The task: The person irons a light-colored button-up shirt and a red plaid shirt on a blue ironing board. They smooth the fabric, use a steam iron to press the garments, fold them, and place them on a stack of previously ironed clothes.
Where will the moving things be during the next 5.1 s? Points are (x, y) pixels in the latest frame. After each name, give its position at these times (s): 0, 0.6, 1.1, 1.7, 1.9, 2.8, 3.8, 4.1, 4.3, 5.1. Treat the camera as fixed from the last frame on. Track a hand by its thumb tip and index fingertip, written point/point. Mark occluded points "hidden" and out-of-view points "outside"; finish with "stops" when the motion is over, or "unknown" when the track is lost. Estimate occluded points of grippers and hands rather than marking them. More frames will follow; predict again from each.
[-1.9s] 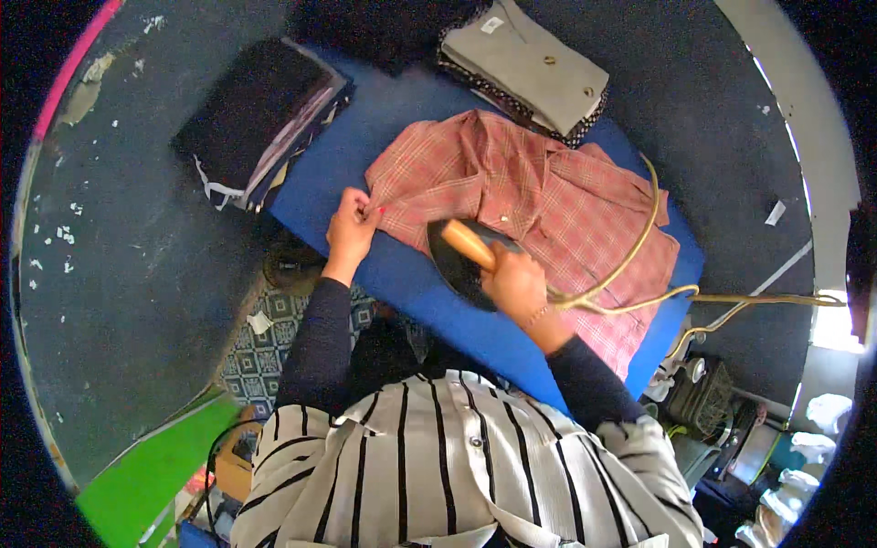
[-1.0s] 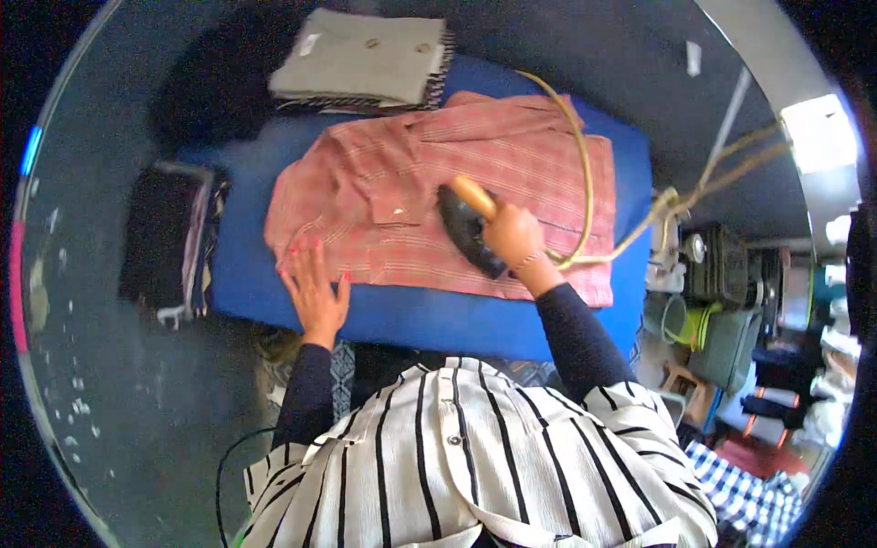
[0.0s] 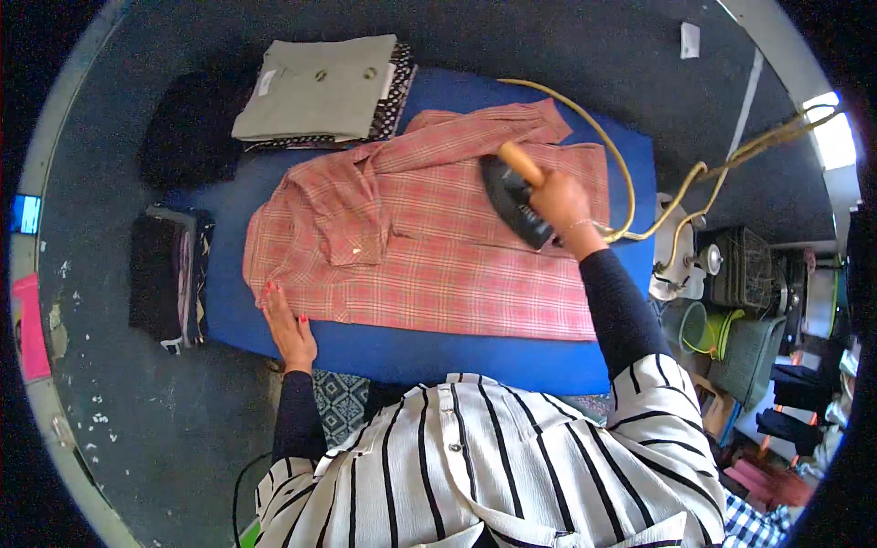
red plaid shirt: (432, 233) (405, 223) (392, 233) (432, 237) (435, 238) (417, 234) (395, 216) (404, 216) (399, 222) (438, 236)
steam iron with wooden handle: (521, 196) (418, 156) (418, 156) (418, 156) (418, 156) (566, 177) (278, 309) (257, 291) (297, 304) (527, 291)
left hand: (305, 312)/(278, 286) (347, 315)/(336, 285) (352, 315)/(346, 280) (303, 301)/(302, 288) (301, 302)/(300, 288) (361, 273)/(348, 236) (280, 302)/(278, 305) (276, 300)/(276, 303) (277, 303)/(276, 308) (360, 290)/(352, 252)
right hand: (543, 189)/(544, 181) (387, 240)/(413, 243) (563, 156)/(540, 143) (576, 287)/(585, 253) (574, 294)/(585, 265) (594, 181)/(597, 154) (374, 277)/(372, 259) (322, 262)/(327, 254) (386, 278)/(387, 264) (548, 286)/(551, 270)

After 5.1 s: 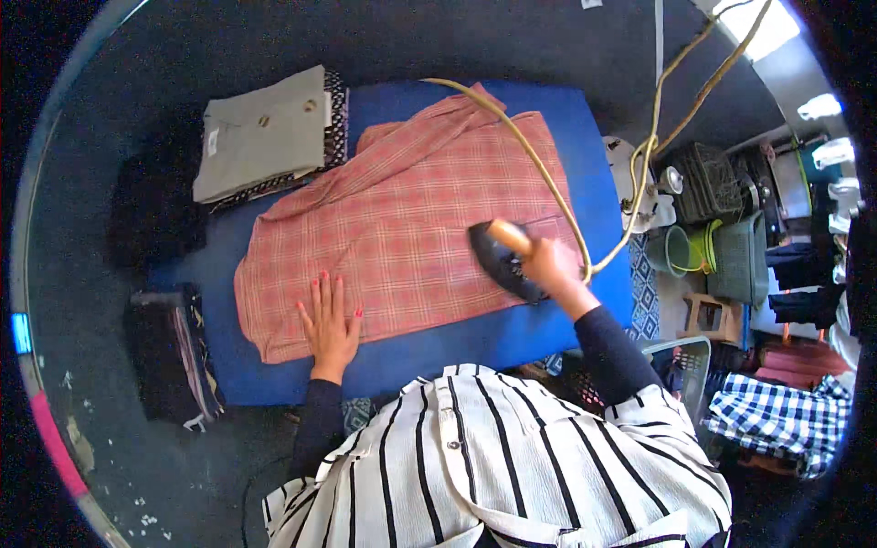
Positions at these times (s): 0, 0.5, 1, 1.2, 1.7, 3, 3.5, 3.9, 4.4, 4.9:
red plaid shirt: (411, 240) (432, 225) (434, 219) (423, 211) (397, 277) (409, 276) (390, 278) (383, 291) (372, 284) (382, 280)
steam iron with wooden handle: (510, 258) (525, 145) (580, 129) (580, 129) (580, 129) (580, 129) (580, 131) (380, 226) (284, 252) (439, 234)
left hand: (355, 313)/(337, 279) (418, 141)/(409, 121) (334, 49)/(340, 46) (248, 40)/(259, 32) (373, 382)/(369, 384) (245, 239)/(236, 246) (341, 354)/(331, 362) (342, 362)/(343, 356) (363, 358)/(358, 355) (293, 264)/(272, 244)
right hand: (526, 251)/(524, 236) (537, 140)/(539, 137) (528, 127)/(520, 112) (522, 137)/(522, 127) (566, 246)/(562, 241) (555, 171)/(559, 159) (581, 125)/(579, 120) (406, 210)/(386, 185) (288, 235)/(290, 224) (455, 215)/(451, 204)

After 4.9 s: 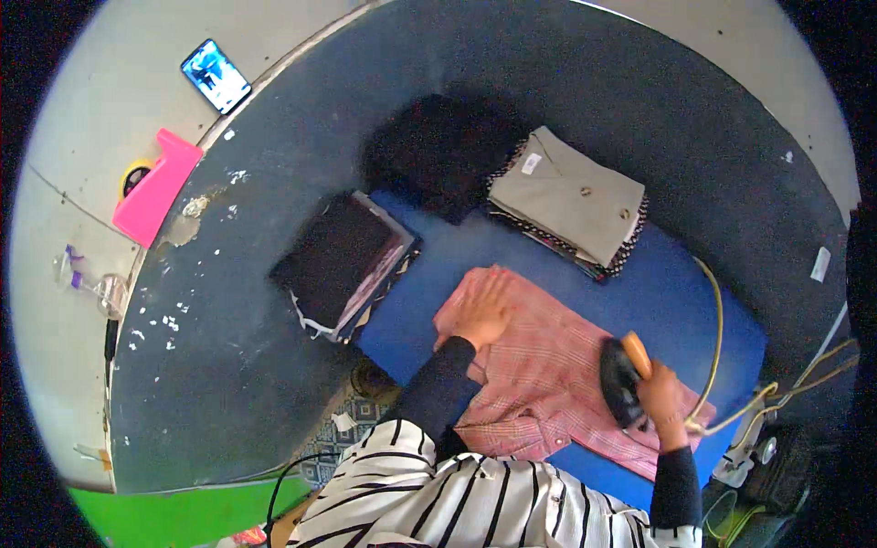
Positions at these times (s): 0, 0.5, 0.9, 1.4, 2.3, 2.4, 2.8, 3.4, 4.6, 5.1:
steam iron with wooden handle: (628, 381) (727, 374) (733, 371) (733, 371) (733, 371) (733, 371) (733, 371) (733, 371) (558, 356) (535, 326)
left hand: (514, 308)/(511, 279) (507, 298)/(512, 270) (503, 302)/(502, 290) (511, 314)/(513, 303) (500, 291)/(491, 292) (507, 287)/(497, 292) (501, 283)/(499, 280) (543, 346)/(546, 307) (445, 344)/(424, 314) (446, 340)/(424, 310)
right hand: (646, 377)/(648, 366) (738, 371)/(745, 365) (580, 423)/(579, 411) (540, 431)/(543, 415) (643, 518)/(661, 485) (681, 470)/(705, 432) (686, 416)/(700, 402) (709, 394)/(726, 382) (574, 360)/(580, 347) (555, 319)/(559, 313)

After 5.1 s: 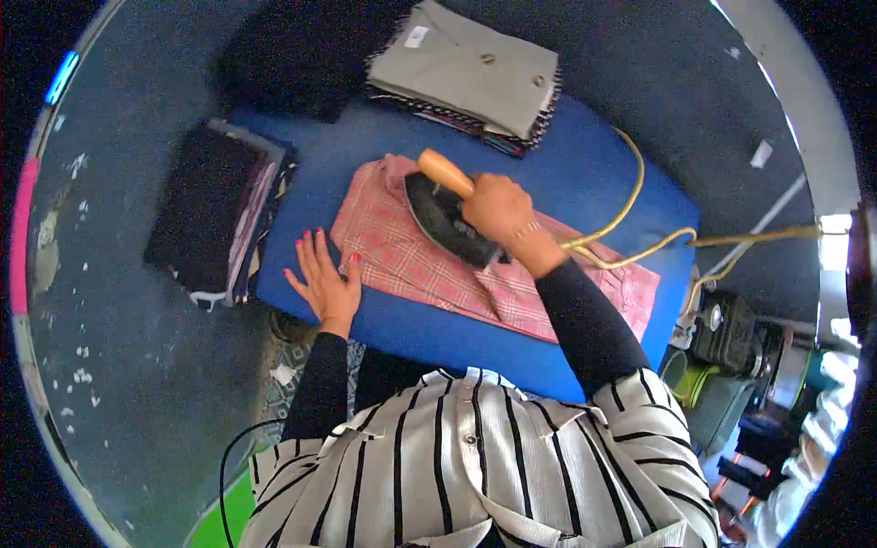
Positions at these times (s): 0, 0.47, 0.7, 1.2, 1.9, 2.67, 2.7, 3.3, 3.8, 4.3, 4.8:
red plaid shirt: (486, 274) (486, 274) (486, 274) (486, 274) (486, 268) (496, 266) (499, 266) (433, 240) (430, 242) (422, 243) (425, 237)
steam iron with wooden handle: (452, 215) (535, 276) (628, 297) (677, 251) stops
left hand: (353, 257)/(318, 231) (402, 245)/(370, 210) (482, 251)/(481, 209) (532, 284)/(538, 262) (613, 296)/(610, 291) (626, 289)/(624, 286) (629, 287)/(627, 284) (360, 187)/(400, 182) (328, 200)/(367, 194) (406, 215)/(400, 176) (387, 222)/(415, 229)
right hand: (475, 203)/(477, 195) (565, 273)/(566, 262) (646, 296)/(647, 286) (693, 248)/(702, 245) (628, 309)/(630, 302) (650, 306)/(664, 282) (653, 304)/(671, 277) (455, 241)/(477, 168) (456, 260)/(461, 226) (497, 254)/(521, 225) (510, 266)/(505, 245)

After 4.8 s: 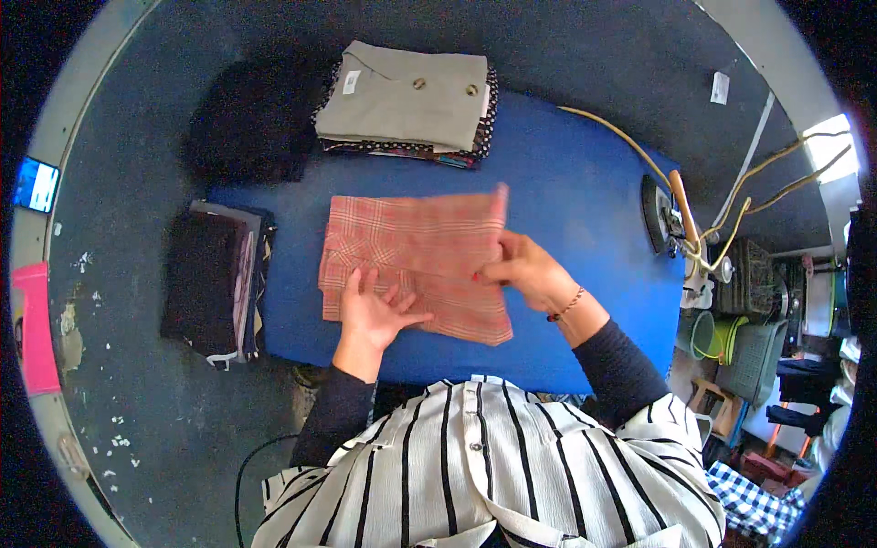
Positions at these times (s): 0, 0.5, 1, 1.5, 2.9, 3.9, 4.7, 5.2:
red plaid shirt: (415, 264) (470, 256) (465, 283) (457, 282) (544, 429) outside outside outside
left hand: (361, 263)/(392, 262) (365, 246)/(393, 221) (400, 293)/(390, 261) (417, 262)/(412, 227) (567, 364)/(578, 362) outside outside outside
right hand: (477, 277)/(470, 258) (572, 376)/(547, 361) (647, 392)/(645, 358) (629, 384)/(620, 361) (540, 517)/(552, 495) outside outside outside

